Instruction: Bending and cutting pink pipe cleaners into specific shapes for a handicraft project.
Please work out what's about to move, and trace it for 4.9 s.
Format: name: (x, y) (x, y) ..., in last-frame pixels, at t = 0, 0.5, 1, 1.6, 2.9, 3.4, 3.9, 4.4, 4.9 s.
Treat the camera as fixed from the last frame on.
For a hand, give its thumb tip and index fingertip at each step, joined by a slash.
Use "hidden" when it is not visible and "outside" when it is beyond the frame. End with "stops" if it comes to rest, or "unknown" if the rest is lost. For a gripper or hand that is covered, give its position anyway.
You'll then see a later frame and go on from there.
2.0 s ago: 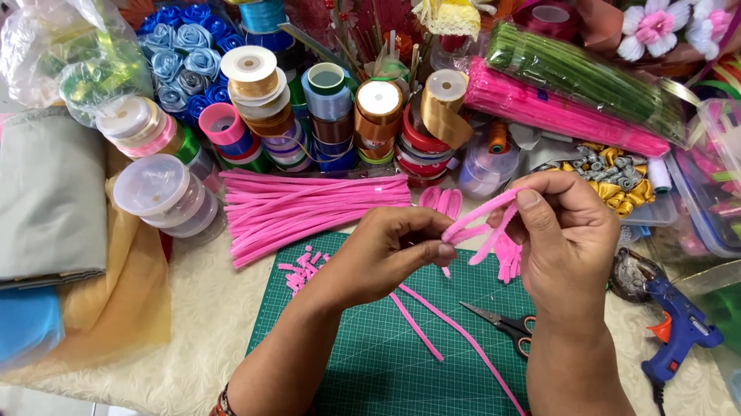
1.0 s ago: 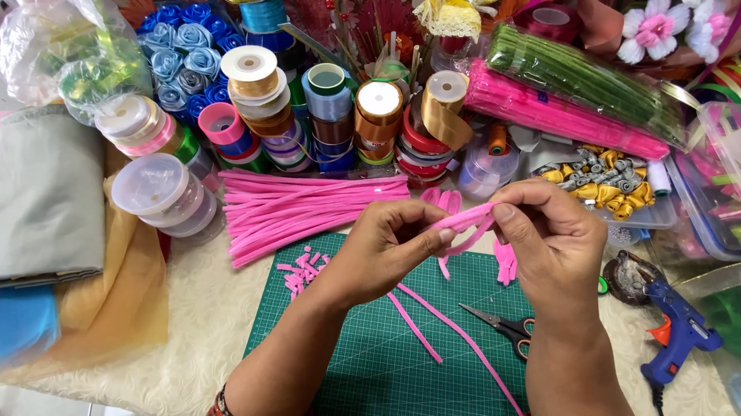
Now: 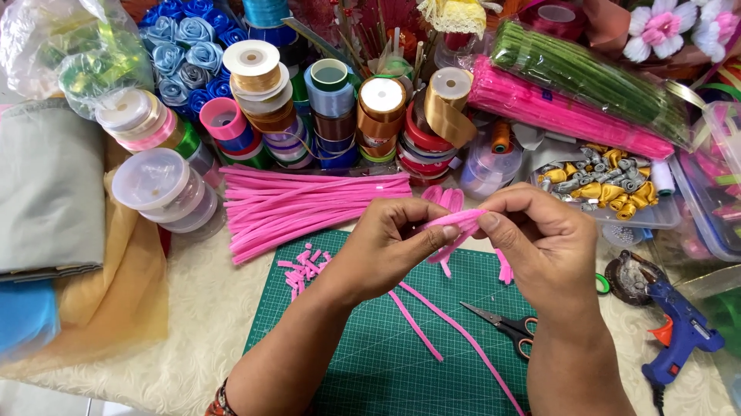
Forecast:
pink pipe cleaner folded into a petal: (459, 225) (467, 221) (474, 216) (470, 209) (434, 177) (325, 123) (373, 139) (455, 271) (458, 294)
short pink pipe cleaner: (416, 325) (416, 325) (416, 325) (416, 325) (443, 263) (382, 203) (409, 229) (466, 322) (460, 334)
left hand: (459, 232)/(465, 239) (466, 239)/(462, 224) (473, 238)/(473, 241) (460, 238)/(460, 243) (447, 206)/(454, 206) (349, 149)/(362, 140) (383, 170)/(400, 171) (440, 297)/(450, 305) (437, 316)/(447, 321)
right hand: (479, 216)/(479, 214) (488, 205)/(485, 210) (494, 198)/(491, 203) (490, 202)/(491, 188) (436, 230)/(434, 225) (402, 262)/(408, 230) (463, 238)/(460, 234) (488, 252)/(458, 213) (466, 256)/(448, 236)

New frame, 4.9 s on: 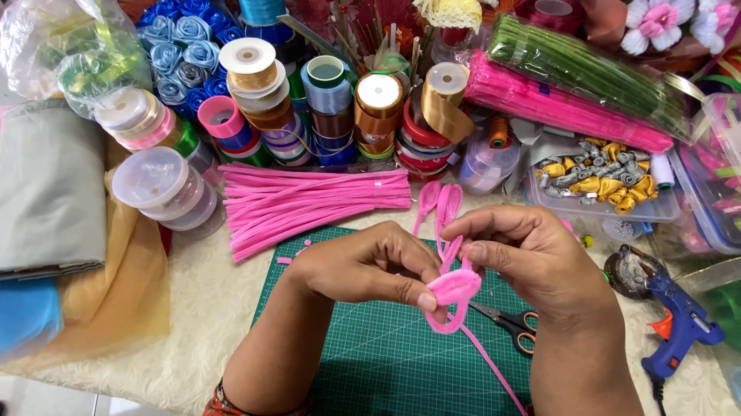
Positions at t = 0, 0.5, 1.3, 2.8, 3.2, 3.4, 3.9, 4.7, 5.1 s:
pink pipe cleaner folded into a petal: (454, 287) (448, 243) (454, 210) (409, 217) (386, 202) (418, 231) (413, 238) (385, 179) (461, 234)
short pink pipe cleaner: (455, 325) (459, 285) (498, 196) (464, 205) (468, 224) (462, 211) (457, 211) (437, 218) (436, 275)
left hand: (434, 309)/(443, 314) (435, 271)/(445, 279) (456, 224)/(466, 201) (442, 229)/(454, 224) (422, 221)/(439, 215) (440, 244)/(458, 237) (444, 241)/(459, 237) (410, 199)/(427, 194) (452, 255)/(463, 253)
right hand: (463, 250)/(445, 230) (484, 231)/(472, 221) (536, 186)/(531, 182) (519, 230)/(515, 225) (509, 240)/(508, 235) (527, 237)/(525, 227) (519, 231)/(512, 224) (463, 235)/(462, 220) (451, 226)/(447, 211)

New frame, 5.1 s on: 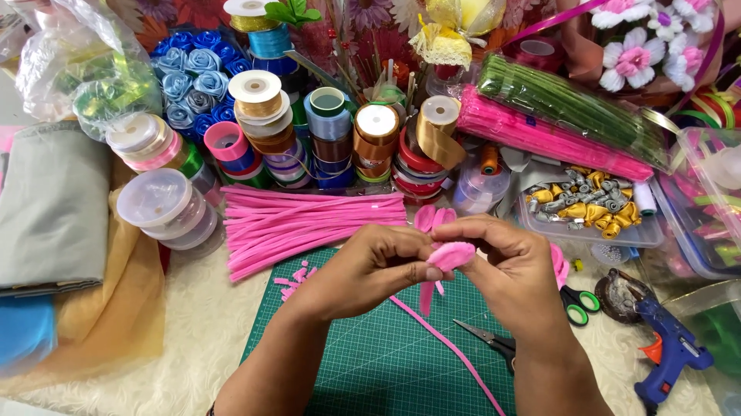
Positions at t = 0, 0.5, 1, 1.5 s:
pink pipe cleaner folded into a petal: (452, 255) (454, 248) (444, 234) (444, 243)
short pink pipe cleaner: (427, 295) (457, 225) (453, 253) (492, 221)
left hand: (443, 275)/(454, 274) (447, 270)/(445, 281) (432, 258)/(438, 255) (435, 263)/(420, 278)
right hand: (442, 248)/(438, 233) (472, 219)/(476, 202) (458, 218)/(456, 209) (518, 209)/(531, 194)

